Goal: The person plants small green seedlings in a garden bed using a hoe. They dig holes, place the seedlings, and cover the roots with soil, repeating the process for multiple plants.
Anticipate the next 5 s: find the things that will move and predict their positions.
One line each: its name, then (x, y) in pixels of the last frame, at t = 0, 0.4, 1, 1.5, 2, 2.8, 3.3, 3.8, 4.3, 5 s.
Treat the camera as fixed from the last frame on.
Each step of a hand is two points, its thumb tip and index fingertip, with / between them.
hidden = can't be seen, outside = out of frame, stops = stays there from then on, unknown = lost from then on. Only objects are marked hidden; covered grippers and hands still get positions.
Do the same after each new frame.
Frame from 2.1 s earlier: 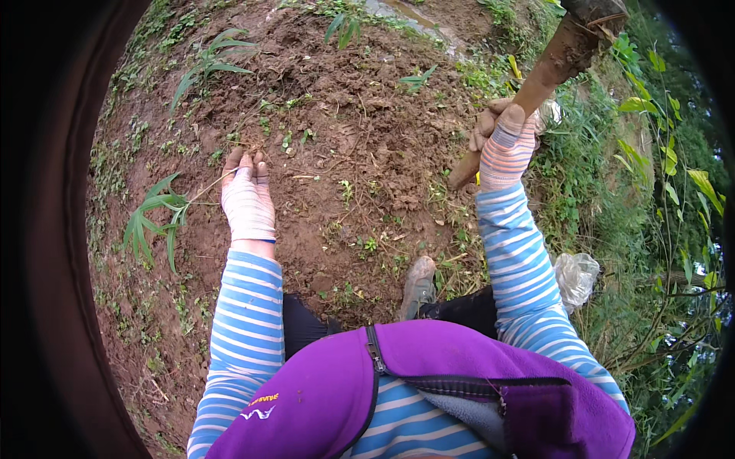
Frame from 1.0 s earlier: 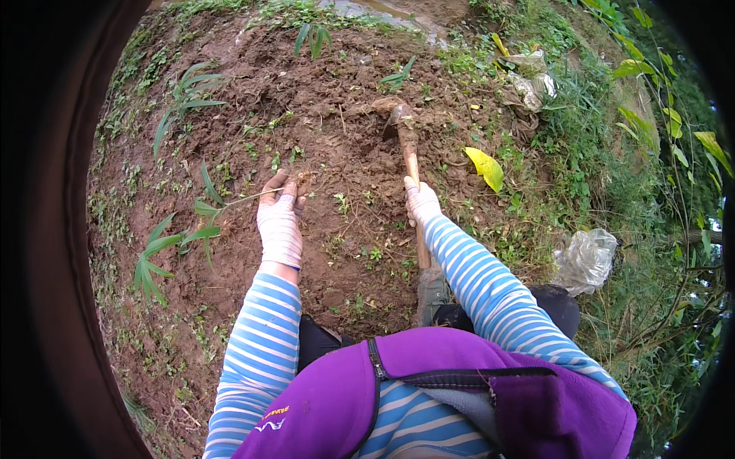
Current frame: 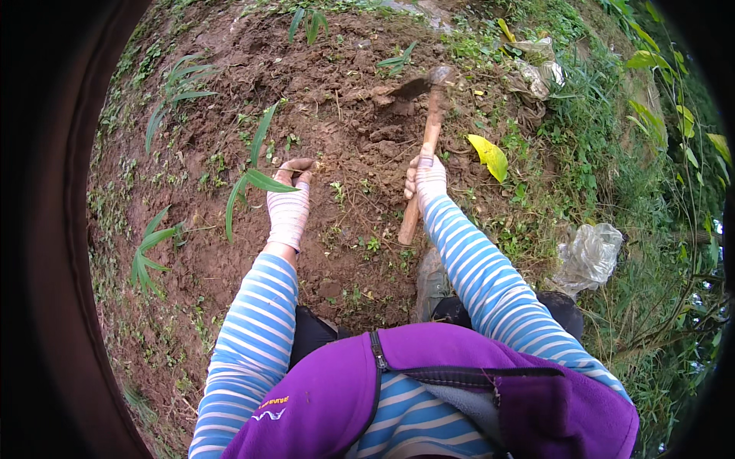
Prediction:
short wooden-handled hoe: (431, 135) (471, 128) (416, 175) (421, 196) (425, 109) (483, 184) (495, 130) (434, 135) (428, 132) (428, 251)
three-leaved green seedling: (252, 173) (270, 144) (329, 132) (380, 131) (385, 143) (383, 139) (390, 128) (384, 148) (387, 151) (383, 139)
left hand: (309, 173)/(309, 161) (328, 166)/(327, 154) (361, 139)/(362, 135) (372, 143)/(371, 144) (372, 136)/(375, 144) (379, 149)/(377, 145) (385, 156)/(380, 137) (382, 156)/(381, 147) (383, 156)/(384, 149) (224, 252)/(228, 244)
right hand: (433, 142)/(417, 162) (461, 152)/(443, 166) (403, 182)/(407, 189) (408, 208)/(415, 208) (411, 120)/(417, 127) (469, 191)/(475, 202) (491, 147)/(496, 127) (430, 158)/(431, 129) (424, 164)/(422, 134) (442, 265)/(434, 269)

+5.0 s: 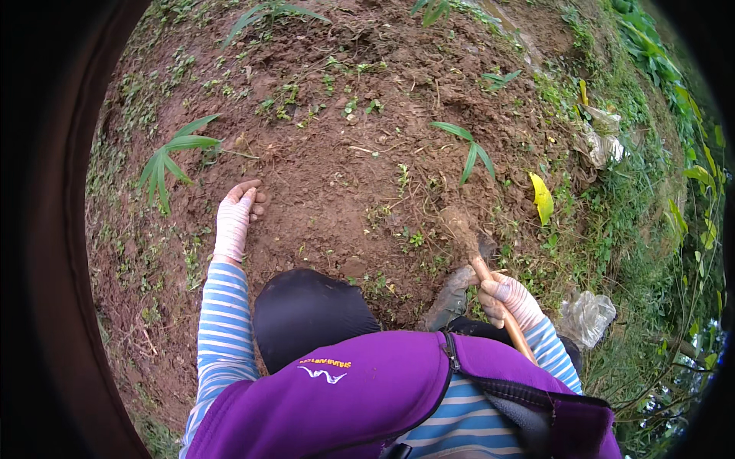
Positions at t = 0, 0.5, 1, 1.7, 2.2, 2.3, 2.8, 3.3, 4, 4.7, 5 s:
short wooden-handled hoe: (479, 264) (461, 259) (479, 228) (427, 240) (459, 258) (469, 226) (407, 256) (451, 272) (410, 249) (424, 251) (423, 224)
small narrow-leaved green seedling: (217, 150) (217, 150) (215, 150) (214, 198) (249, 189) (234, 192) (212, 222) (236, 215) (199, 254) (229, 249) (221, 239)
left hand: (258, 189)/(263, 182) (254, 148)/(251, 153) (256, 166)/(256, 163) (268, 226)/(269, 220) (293, 221)/(296, 217) (281, 223)/(284, 220) (263, 237)/(264, 231) (283, 243)/(285, 238) (253, 266)/(254, 259) (283, 264)/(282, 257) (277, 251)/(276, 244)
right hand: (489, 282)/(476, 283) (472, 307)/(470, 287) (492, 284)/(485, 274) (440, 278)/(450, 270) (467, 289)/(472, 282) (474, 268)/(479, 266) (427, 292)/(435, 280) (461, 289)/(466, 282) (433, 274)/(438, 262) (445, 282)/(451, 271) (425, 275)/(427, 263)

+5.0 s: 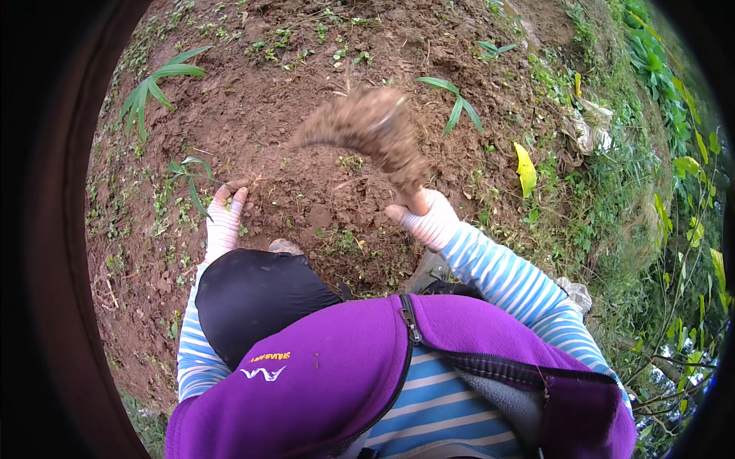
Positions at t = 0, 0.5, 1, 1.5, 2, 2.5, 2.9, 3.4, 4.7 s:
short wooden-handled hoe: (400, 170) (433, 184) (479, 192) (375, 207) (408, 238) (461, 200) (437, 183) (401, 196) (402, 208)
small narrow-leaved green seedling: (191, 174) (204, 172) (228, 179) (263, 216) (336, 228) (356, 240) stops
left hand: (246, 192)/(246, 186) (258, 190)/(258, 182) (274, 199)/(274, 189) (295, 214)/(299, 207) (338, 216)/(347, 210) (342, 225)/(340, 221) (344, 226)/(352, 220) (343, 247)/(366, 242) (338, 248)/(358, 236)
right hand: (398, 222)/(401, 213) (432, 227)/(433, 218) (420, 221)/(427, 219) (386, 234)/(395, 220) (418, 249)/(424, 247) (453, 225)/(450, 208) (431, 211)/(438, 215) (418, 207)/(389, 184) (424, 230)/(403, 205)

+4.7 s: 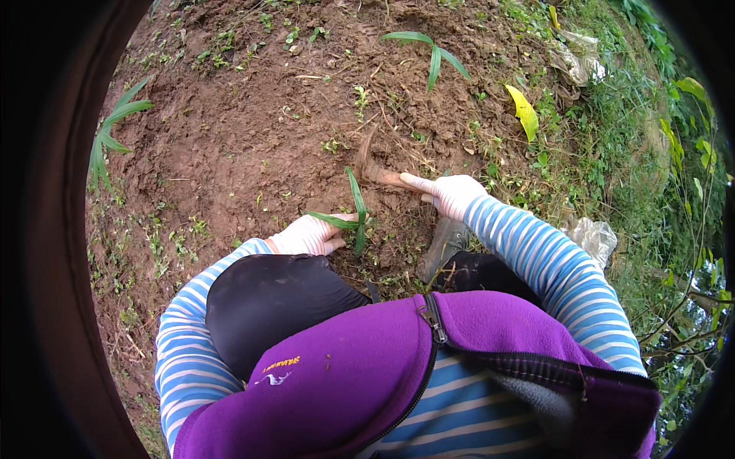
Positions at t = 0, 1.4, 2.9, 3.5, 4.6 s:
short wooden-handled hoe: (402, 180) (405, 75) (427, 344) (650, 276) hidden
left hand: (343, 239)/(362, 222) (290, 67)/(295, 74) (298, 258)/(263, 229) (179, 437)/(192, 439) (104, 217)/(105, 213)
right hand: (431, 198)/(403, 176) (426, 125)/(422, 120) (493, 434)/(474, 411) (638, 283)/(637, 288) unknown

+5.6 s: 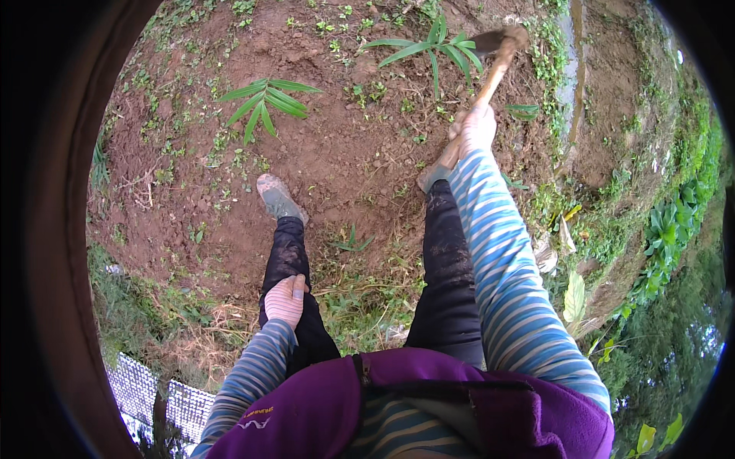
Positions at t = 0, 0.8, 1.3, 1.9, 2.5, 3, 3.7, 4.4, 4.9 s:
short wooden-handled hoe: (489, 86) (440, 139) (369, 60) (399, 120) (390, 131) (383, 131) (357, 65) (364, 41) (290, 161)
left hand: (300, 277)/(302, 290) (294, 288)/(297, 297) (294, 288)/(298, 293) (292, 288)/(295, 291) (288, 288)/(295, 292) (289, 288)/(294, 292) (285, 290)/(293, 291) (293, 290)/(298, 289) (284, 289)/(293, 288)
right hand: (477, 102)/(464, 107) (441, 156)/(430, 169) (381, 81)/(389, 92) (399, 134)/(404, 139) (397, 157)/(399, 162) (391, 153)/(399, 165) (373, 85)/(368, 114) (367, 96)/(367, 119) (316, 182)/(340, 178)

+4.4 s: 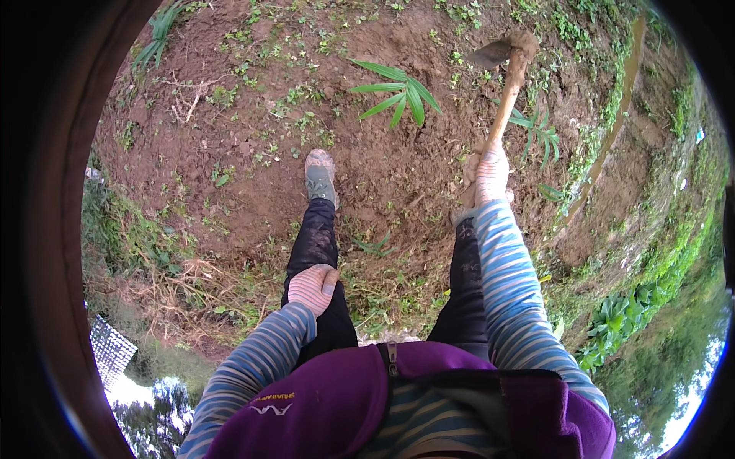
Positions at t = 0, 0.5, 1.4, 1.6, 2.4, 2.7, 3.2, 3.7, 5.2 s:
short wooden-handled hoe: (506, 103) (385, 154) (284, 36) (332, 93) (434, 128) (368, 148) (289, 26) (326, 8) (260, 51)
left hand: (335, 274)/(333, 274) (327, 271)/(329, 271) (297, 259)/(308, 264) (301, 258)/(313, 263) (325, 261)/(333, 267) (321, 262)/(331, 268) (313, 263)/(322, 271) (311, 264)/(320, 270) (309, 269)/(318, 272)
right hand: (488, 144)/(471, 157) (406, 185)/(422, 190) (301, 60)/(320, 66) (351, 112)/(372, 116) (455, 148)/(471, 142) (413, 158)/(426, 149) (313, 50)/(318, 38) (350, 47)/(354, 28) (272, 77)/(279, 63)

